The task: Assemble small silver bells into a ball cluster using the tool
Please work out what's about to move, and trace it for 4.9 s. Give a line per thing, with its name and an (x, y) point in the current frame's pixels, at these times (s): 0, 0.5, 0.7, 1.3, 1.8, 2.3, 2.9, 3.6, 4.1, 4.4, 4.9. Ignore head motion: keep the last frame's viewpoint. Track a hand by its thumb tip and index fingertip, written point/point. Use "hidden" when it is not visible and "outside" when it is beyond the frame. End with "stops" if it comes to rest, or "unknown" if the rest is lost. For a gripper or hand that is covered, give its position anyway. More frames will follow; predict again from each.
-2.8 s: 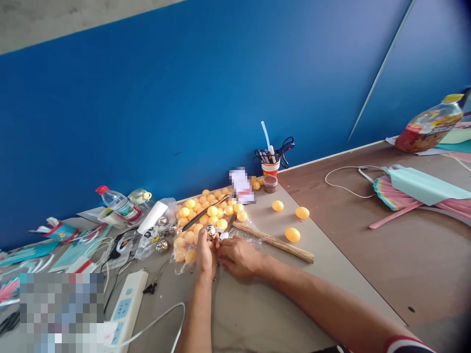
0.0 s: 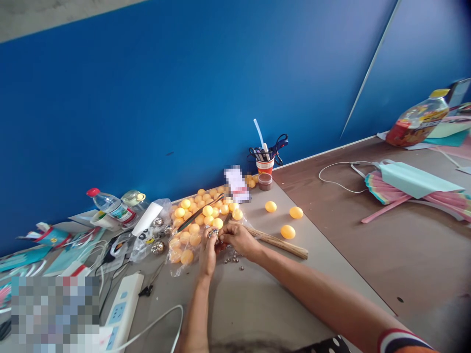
silver bell ball cluster: (212, 234) (214, 236) (213, 236) (192, 235) (198, 235) (208, 234) (211, 232) (213, 233) (208, 233) (203, 232) (202, 229)
left hand: (216, 233)/(215, 229) (216, 233)/(218, 230) (218, 232)/(218, 229) (195, 230)/(195, 230) (201, 231)/(200, 229) (202, 228)/(209, 229) (211, 230)/(212, 227) (215, 231)/(213, 229) (205, 230)/(207, 226) (200, 230)/(201, 227) (200, 230)/(199, 223)
right hand: (216, 237)/(220, 241) (216, 237)/(225, 237) (219, 235)/(225, 236) (215, 272)/(210, 272) (216, 272)/(214, 275) (217, 234)/(222, 238) (216, 237)/(221, 239) (215, 237)/(221, 240) (217, 239)/(223, 240) (220, 268)/(216, 267) (220, 267)/(220, 265)

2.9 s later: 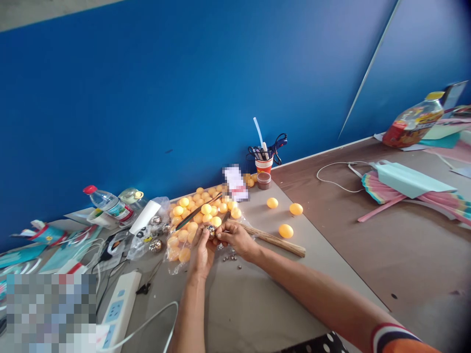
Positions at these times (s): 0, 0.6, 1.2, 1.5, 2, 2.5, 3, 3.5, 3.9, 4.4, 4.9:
silver bell ball cluster: (210, 230) (211, 231) (207, 231) (202, 230) (201, 228) (201, 229) (200, 228) (199, 228) (200, 229) (204, 229) (204, 227)
left hand: (210, 228)/(210, 225) (213, 229)/(212, 227) (204, 228)/(206, 224) (198, 228)/(200, 225) (199, 228)/(198, 221) (201, 228)/(197, 223) (193, 227)/(197, 222) (199, 229)/(194, 223) (202, 230)/(196, 223) (207, 228)/(200, 226) (201, 226)/(201, 223)
right hand: (215, 235)/(219, 237) (214, 235)/(220, 238) (216, 237)/(221, 238) (219, 266)/(215, 265) (219, 265)/(218, 263) (219, 266)/(221, 263) (219, 266)/(219, 261) (233, 262)/(234, 259) (238, 262)/(236, 262) (227, 262)/(227, 261) (228, 263)/(226, 260)

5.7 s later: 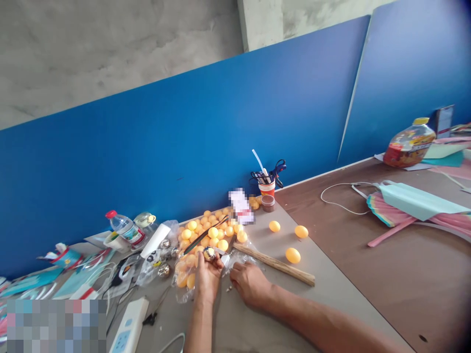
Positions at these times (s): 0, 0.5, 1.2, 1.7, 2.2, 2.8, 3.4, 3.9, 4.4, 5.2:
silver bell ball cluster: (209, 254) (210, 255) (212, 256) (219, 257) (222, 256) (225, 255) (226, 256) (228, 258) (220, 256) (216, 256)
left hand: (203, 250)/(212, 253) (204, 248)/(214, 253) (206, 249)/(214, 254) (214, 250)/(219, 248) unknown
right hand: (235, 282)/(235, 287) (240, 274)/(237, 276) (234, 266)/(235, 264) (232, 260)/(235, 261) (232, 258)/(234, 260) (230, 257)/(233, 260) (230, 260)/(235, 261) (231, 260)/(236, 260) (240, 255)/(240, 257) (252, 247)/(252, 250)

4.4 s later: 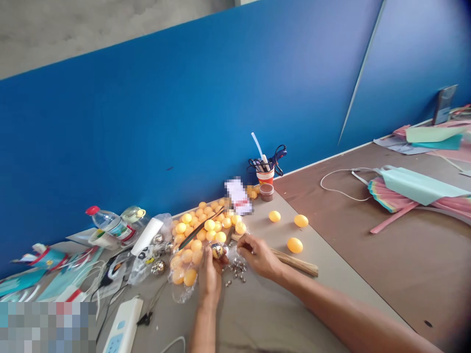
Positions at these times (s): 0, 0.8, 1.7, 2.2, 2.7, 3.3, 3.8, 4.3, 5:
silver bell ball cluster: (218, 251) (213, 250) (211, 254) (210, 256) (210, 256) (208, 256) (211, 259) stops
wooden-handled hammer: (273, 253) (270, 248) (243, 254) (243, 258) (244, 255) (245, 255) (244, 257) (243, 261) (244, 264)
right hand: (240, 249)/(240, 250) (251, 238)/(251, 241) (239, 249)/(238, 258) (240, 253)/(239, 262) (239, 251)/(240, 262) (239, 252)/(242, 261) (239, 253)/(243, 263) (239, 256)/(243, 265) (239, 258)/(241, 268)

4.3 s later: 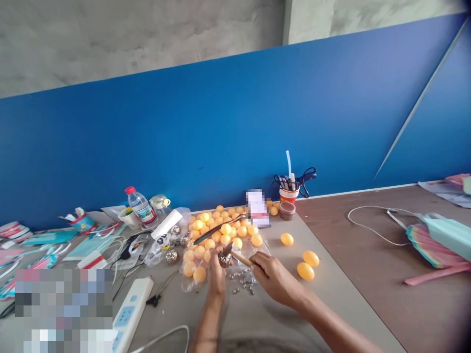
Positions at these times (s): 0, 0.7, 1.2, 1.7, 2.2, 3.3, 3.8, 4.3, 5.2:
wooden-handled hammer: (259, 270) (260, 273) (263, 275) (283, 266) (292, 271) stops
right hand: (255, 263)/(257, 274) (255, 266)/(255, 276) (256, 267)/(256, 276) (266, 252)/(262, 253) (252, 271)/(249, 271) (242, 292)/(242, 289) (242, 289)/(246, 287) (253, 283)/(244, 281) (249, 259)/(250, 264)

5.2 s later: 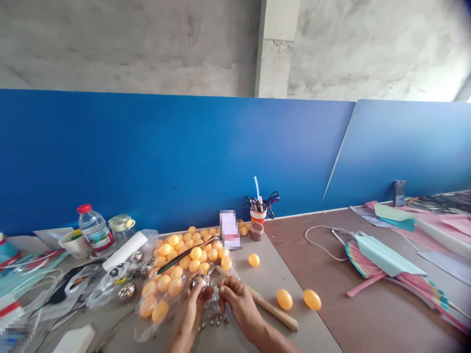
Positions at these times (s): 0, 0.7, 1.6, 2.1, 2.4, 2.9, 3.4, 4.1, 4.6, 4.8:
silver bell ball cluster: hidden (204, 282) (213, 282) (214, 284) (214, 287) (215, 286) (216, 284) (194, 276) (194, 280) (194, 282)
wooden-handled hammer: (255, 297) (255, 297) (255, 297) (255, 297) (255, 297) (255, 297) (255, 297) (247, 288) (230, 282) (228, 289)
right hand: (217, 287)/(219, 292) (221, 283)/(219, 286) (222, 283)/(225, 288) (221, 285)/(224, 290) (220, 288)/(225, 291) (220, 288)/(228, 290) (222, 285)/(229, 286) (237, 278)/(236, 283) (228, 282)/(230, 293) (228, 283)/(230, 294)

